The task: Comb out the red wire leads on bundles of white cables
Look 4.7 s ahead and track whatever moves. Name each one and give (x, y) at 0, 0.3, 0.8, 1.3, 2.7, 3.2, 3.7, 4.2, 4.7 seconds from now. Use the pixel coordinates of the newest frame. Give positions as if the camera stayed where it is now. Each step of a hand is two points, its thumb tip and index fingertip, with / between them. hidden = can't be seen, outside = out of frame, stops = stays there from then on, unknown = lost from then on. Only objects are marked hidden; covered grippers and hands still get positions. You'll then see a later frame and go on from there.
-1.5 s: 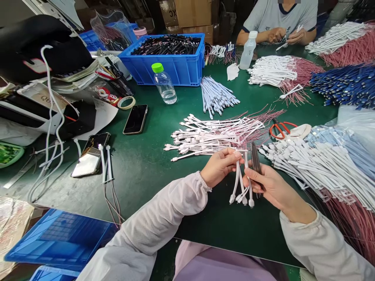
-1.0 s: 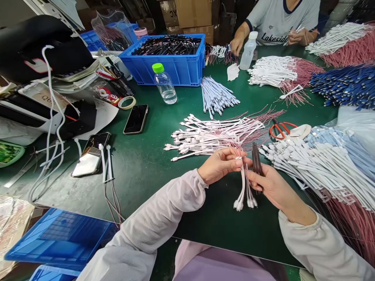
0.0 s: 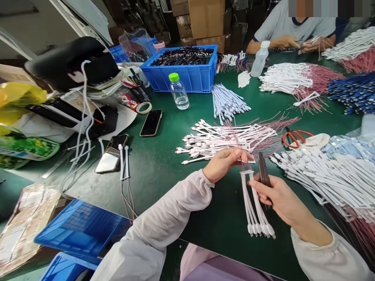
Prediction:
dark metal thread snips: (264, 175) (258, 180) (261, 199) (268, 182) (267, 184) (264, 186) (266, 185) (270, 184) (271, 179)
white cable bundle with red leads: (251, 191) (244, 195) (247, 183) (250, 178) (246, 188) (245, 189) (246, 186) (249, 189) (250, 180)
left hand: (243, 150)/(245, 163) (222, 131)/(227, 142) (254, 158)/(260, 184) (260, 162)/(262, 163) (242, 148)/(241, 150) (234, 141)/(236, 152) (246, 153)/(247, 152) (251, 164)/(257, 149) (256, 174)/(253, 171)
right hand: (249, 181)/(253, 186) (243, 186)/(248, 193) (269, 184)/(252, 179) (251, 180)/(250, 189) (248, 186)/(242, 195) (245, 187)/(239, 199) (248, 186)/(241, 194) (250, 187)/(244, 196) (257, 179)/(247, 186)

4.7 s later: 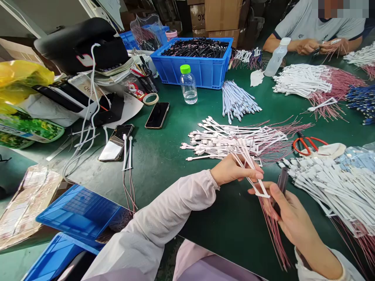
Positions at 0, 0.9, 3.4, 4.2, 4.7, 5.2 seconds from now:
dark metal thread snips: (281, 187) (274, 190) (278, 183) (314, 186) (309, 180) (307, 179)
white cable bundle with red leads: (258, 185) (251, 191) hidden hidden hidden hidden
white cable bundle with red leads: hidden hidden (254, 117) (275, 107) (262, 184) (268, 186)
left hand: (268, 179)/(262, 176) (254, 153)/(256, 153) (251, 118)/(248, 120) (288, 104)/(278, 116) (268, 167)/(266, 169) (269, 172)/(257, 167)
right hand: (266, 185)/(253, 190) (255, 190)/(244, 194) (270, 188)/(261, 183) (288, 183)/(278, 177) (285, 179)/(282, 180) (289, 178)/(288, 188)

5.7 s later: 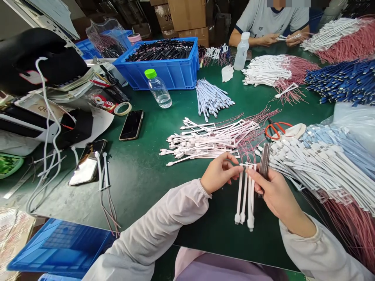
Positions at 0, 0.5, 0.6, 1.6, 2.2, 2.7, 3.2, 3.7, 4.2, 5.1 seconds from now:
dark metal thread snips: (264, 162) (258, 165) (258, 165) (250, 175) (288, 160) (275, 168) (254, 173) (250, 178) (247, 181) (251, 174)
white cable bundle with red leads: (247, 183) (241, 185) (242, 183) (234, 192) (250, 179) (247, 161) (233, 170) (230, 180) (227, 182) (228, 176)
left hand: (247, 170)/(239, 164) (245, 171)/(243, 166) (244, 168)/(242, 164) (210, 136)/(221, 140) (194, 125)/(202, 126) (234, 151)/(242, 152) (240, 160)/(241, 157) (226, 147)/(231, 136) (204, 132)/(225, 141) (224, 146)/(232, 135)
right hand: (247, 171)/(248, 174) (245, 173)/(244, 173) (244, 173)/(245, 174) (236, 183)/(242, 189) (261, 165)/(268, 170) (263, 165)/(260, 165) (238, 180)/(241, 182) (236, 184)/(243, 196) (234, 187)/(242, 200) (237, 180)/(238, 179)

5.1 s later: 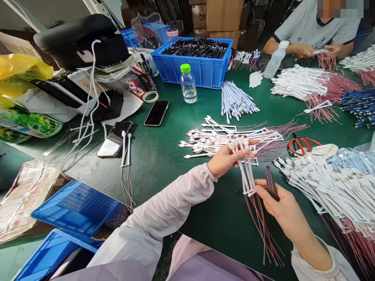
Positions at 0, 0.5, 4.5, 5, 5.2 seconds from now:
dark metal thread snips: (271, 184) (275, 185) hidden (239, 182) (241, 183)
left hand: (254, 150)/(260, 141) (256, 156)/(257, 155) (163, 118)/(158, 110) (219, 135)/(222, 128) (218, 133)/(216, 127)

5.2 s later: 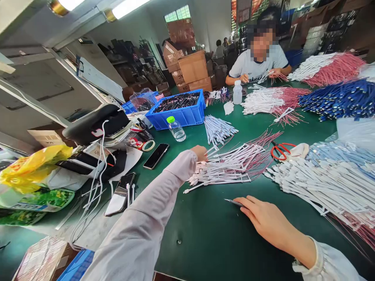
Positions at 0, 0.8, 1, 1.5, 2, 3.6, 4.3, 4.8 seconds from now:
dark metal thread snips: (238, 204) (278, 180) (275, 181) (275, 182) (268, 183) hidden (261, 195) (256, 199)
white cable bundle with red leads: hidden (250, 192) (248, 194) (251, 196) (251, 198) hidden (240, 196) (237, 200)
left hand: (208, 160)/(205, 156) (252, 186)/(249, 179) (242, 178)/(246, 180) (247, 185)/(247, 176) (247, 186)/(246, 179) (224, 166)/(232, 183) (240, 178)/(241, 181) (229, 169)/(231, 166)
right hand: (245, 207)/(234, 202) (257, 182)/(263, 192) (255, 184)/(265, 195) (257, 185)/(264, 195) (253, 187)/(257, 195) unknown

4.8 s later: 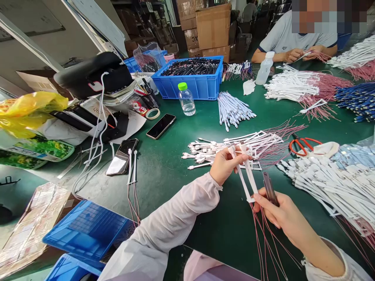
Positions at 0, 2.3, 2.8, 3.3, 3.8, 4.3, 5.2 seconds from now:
dark metal thread snips: (270, 190) hidden (299, 177) (277, 180) (278, 181) (276, 184) (276, 184)
white cable bundle with red leads: hidden (264, 134) (268, 185) (266, 189) (263, 190) (263, 196) (264, 198)
left hand: (250, 155)/(249, 152) (271, 146)/(258, 145) (272, 174)/(263, 176) (273, 178)/(259, 168) (270, 179)/(264, 166) (266, 184)/(265, 175) (261, 170)/(265, 176)

